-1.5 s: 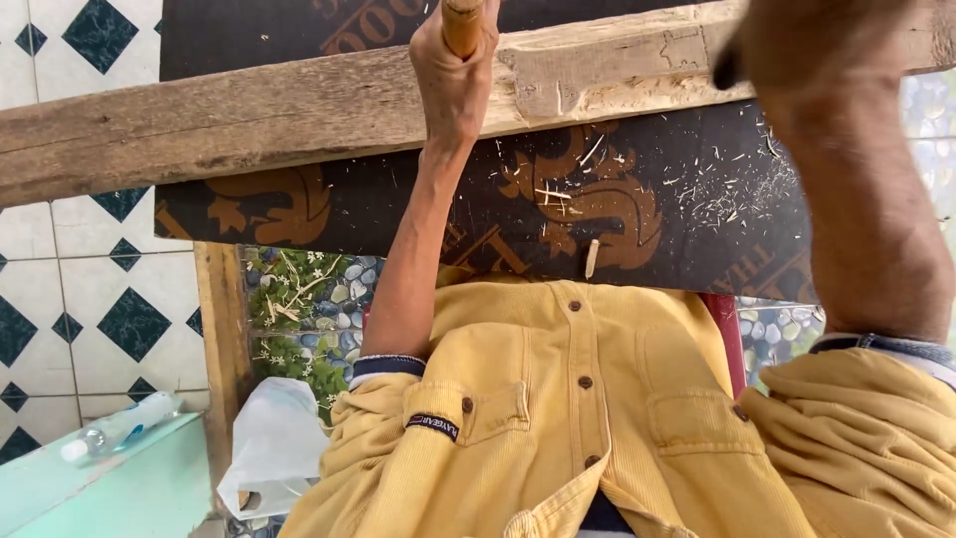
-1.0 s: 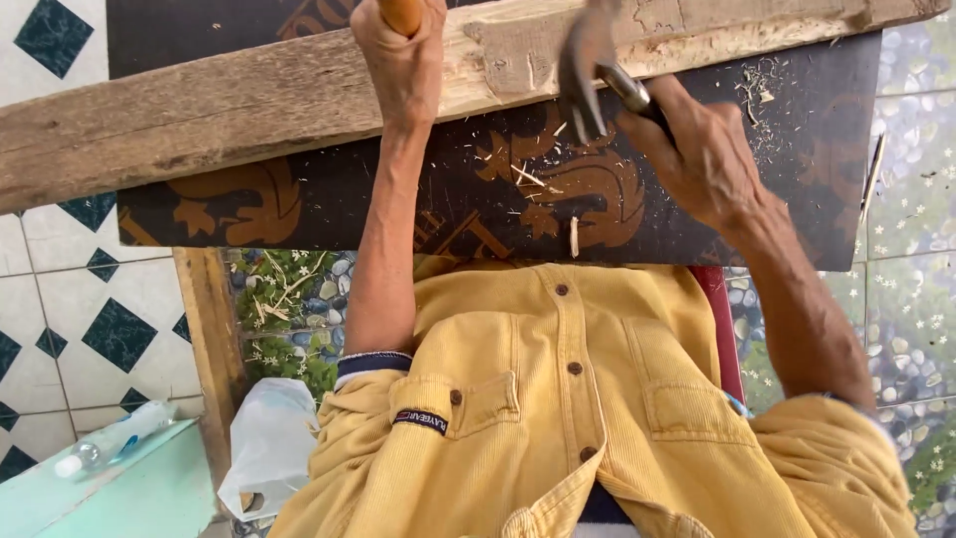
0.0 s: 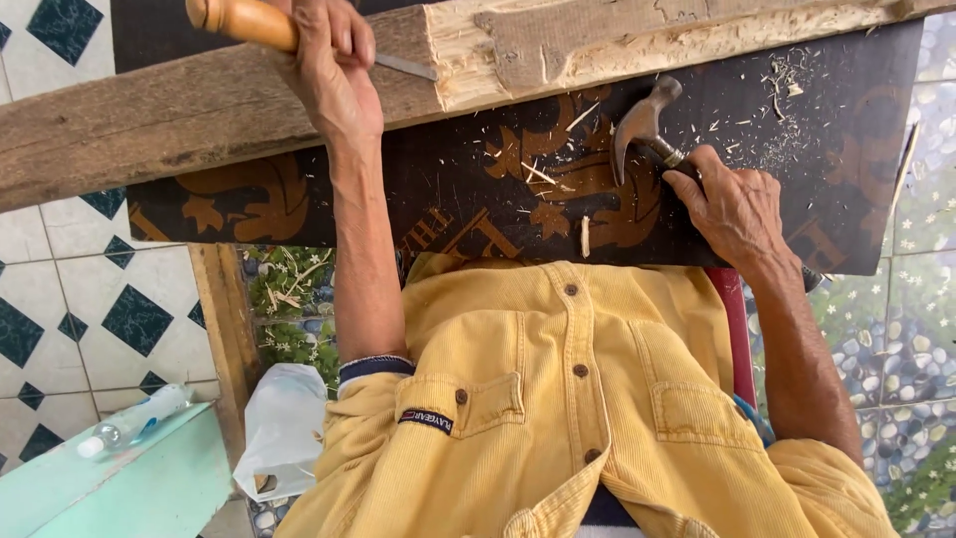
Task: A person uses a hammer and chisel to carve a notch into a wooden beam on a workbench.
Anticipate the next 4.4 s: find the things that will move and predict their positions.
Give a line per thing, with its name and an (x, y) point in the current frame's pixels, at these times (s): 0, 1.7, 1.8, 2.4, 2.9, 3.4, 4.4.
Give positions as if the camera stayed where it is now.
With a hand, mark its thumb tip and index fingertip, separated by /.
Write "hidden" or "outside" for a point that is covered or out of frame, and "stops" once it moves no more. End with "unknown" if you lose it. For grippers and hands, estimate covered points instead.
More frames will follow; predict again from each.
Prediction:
wooden-handled chisel: (314, 39) hidden (362, 36) (400, 17) outside (427, 7) (343, 36)
claw hammer: (675, 160) (678, 161) (678, 164) (678, 160) outside (721, 76) (686, 170)
right hand: (672, 176)/(699, 178) (670, 176)/(701, 180) (669, 178)/(700, 180) (670, 174)/(695, 175) outside outside (681, 187)/(699, 189)

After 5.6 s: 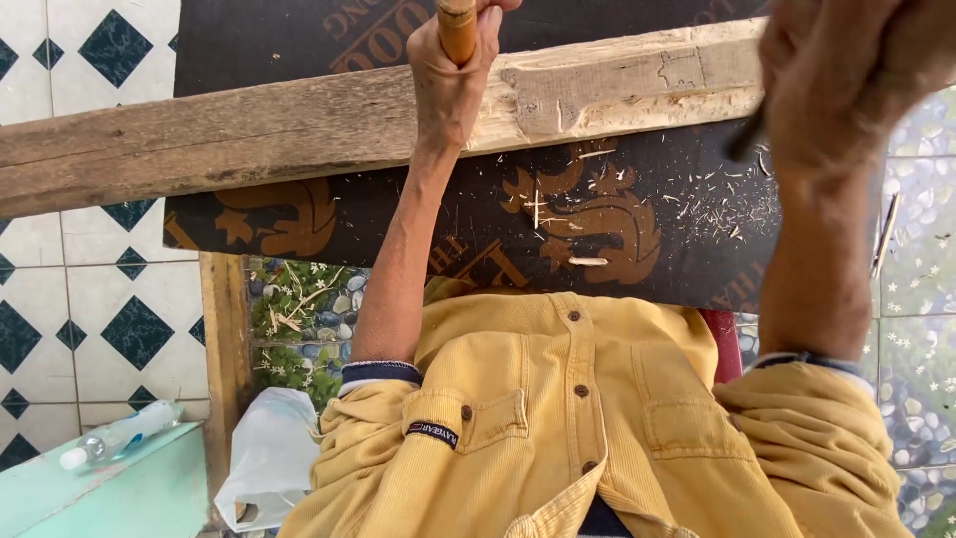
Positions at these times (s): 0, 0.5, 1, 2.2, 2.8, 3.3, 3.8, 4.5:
wooden-handled chisel: (459, 36) (473, 37) (477, 39) (363, 75) (437, 68) (473, 42) (487, 44) (358, 83)
claw hammer: (756, 123) (737, 66) (572, 23) (696, 214) (693, 214) (655, 146) (587, 23) (693, 227)
left hand: (498, 14)/(504, 1) (504, 17)/(513, 9) (500, 31)/(490, 57) (358, 38)/(360, 87) (462, 51)/(446, 84) (510, 21)/(514, 7) (515, 32)/(505, 51) (343, 42)/(356, 17)
right hand: outside/(841, 69) (631, 10)/(607, 0) (705, 21)/(653, 37) (692, 226)/(711, 232) (688, 225)/(709, 234) unknown

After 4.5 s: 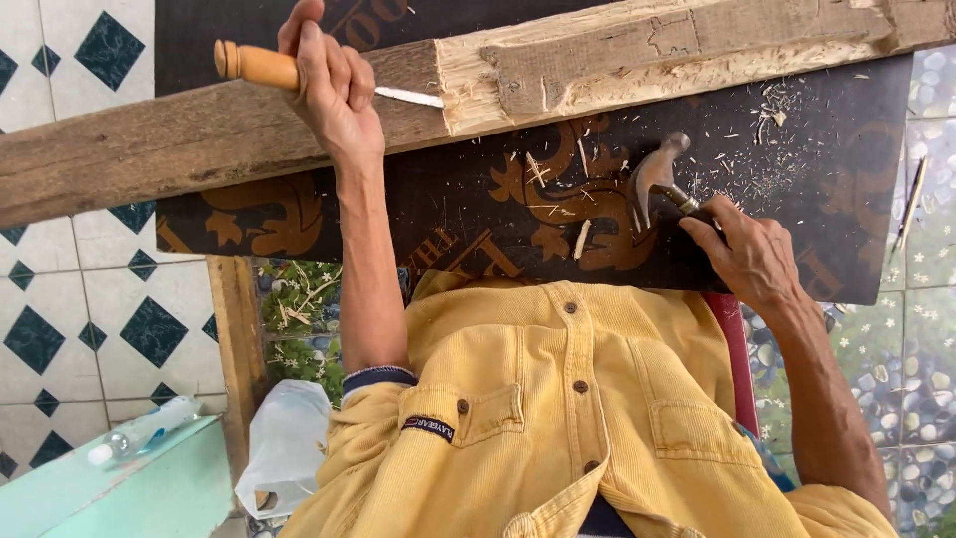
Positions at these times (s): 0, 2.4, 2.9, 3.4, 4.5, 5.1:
wooden-handled chisel: (329, 79) (440, 3) outside (444, 3) (386, 51) (434, 11)
claw hammer: (692, 209) hidden hidden outside (692, 200) (742, 30)
left hand: (309, 36)/(320, 10) outside outside outside/(471, 16) (399, 18)/(400, 23) outside/(465, 12)

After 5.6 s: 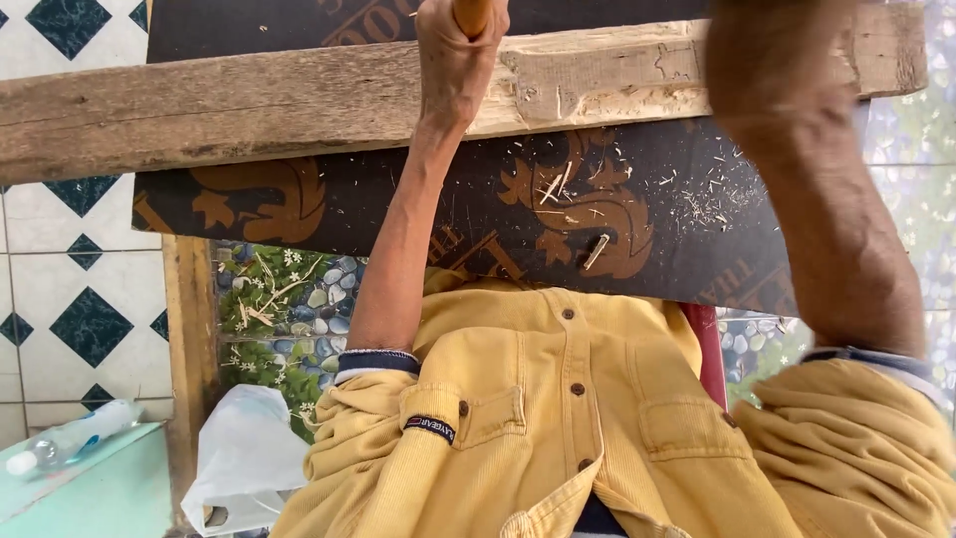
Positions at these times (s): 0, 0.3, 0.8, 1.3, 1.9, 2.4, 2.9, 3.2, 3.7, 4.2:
wooden-handled chisel: (472, 19) (474, 19) (412, 45) (376, 42) (395, 32) (399, 36) (407, 35) (367, 29) (391, 34) (380, 33)
claw hammer: (703, 77) (680, 83) (642, 93) (708, 205) (696, 205) stops
left hand: outside/(502, 26) (501, 6)/(497, 29) (426, 14)/(433, 32) (385, 9)/(389, 46) outside/(407, 26) (416, 1)/(406, 34) (420, 4)/(419, 25) outside/(375, 41) outside/(403, 26) (401, 2)/(393, 47)

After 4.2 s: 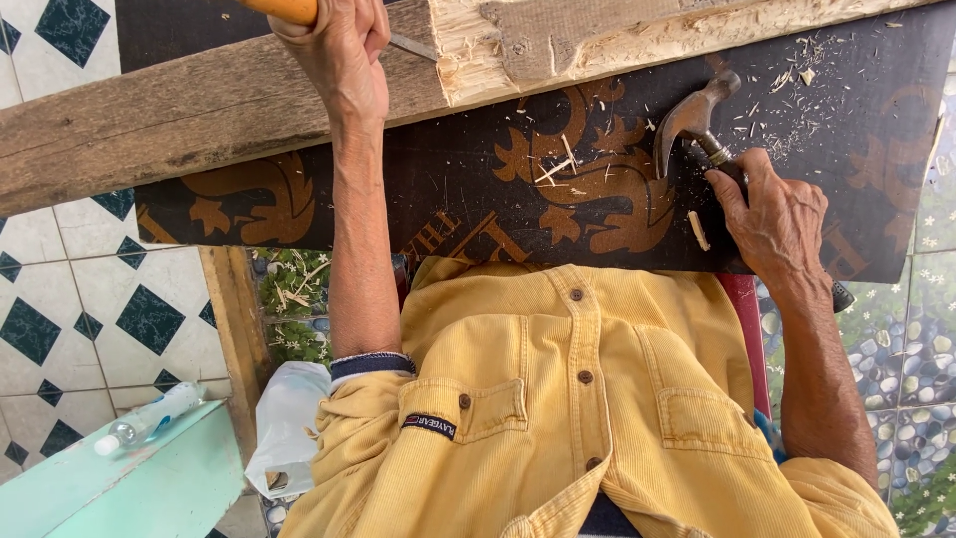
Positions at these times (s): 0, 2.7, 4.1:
wooden-handled chisel: (332, 18) outside outside
claw hammer: (723, 160) outside (690, 89)
left hand: outside/(351, 31) outside outside
right hand: (714, 173)/(746, 181) (592, 1)/(607, 9) (695, 110)/(715, 105)

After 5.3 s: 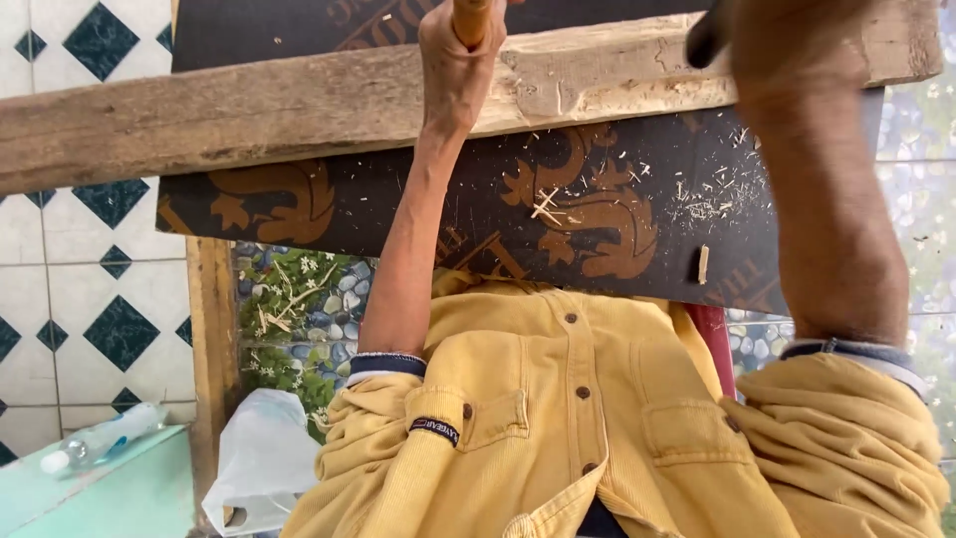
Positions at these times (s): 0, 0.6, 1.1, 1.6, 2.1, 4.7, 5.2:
wooden-handled chisel: (472, 25) (455, 31) (375, 63) (464, 81) (379, 57) (458, 36) (432, 38)
claw hammer: (708, 37) (729, 186) (736, 220) (732, 221) (734, 221) (584, 27) (678, 200)
left hand: (500, 16)/(494, 30) (491, 13)/(482, 30) (380, 21)/(383, 58) (432, 33)/(426, 40) (381, 25)/(369, 65) (481, 22)/(477, 49) (466, 17)/(462, 30)
right hand: outside (721, 197)/(730, 216) (730, 229)/(749, 231) (725, 232)/(747, 237) (724, 233)/(750, 237) (599, 49)/(611, 46) (671, 216)/(686, 218)

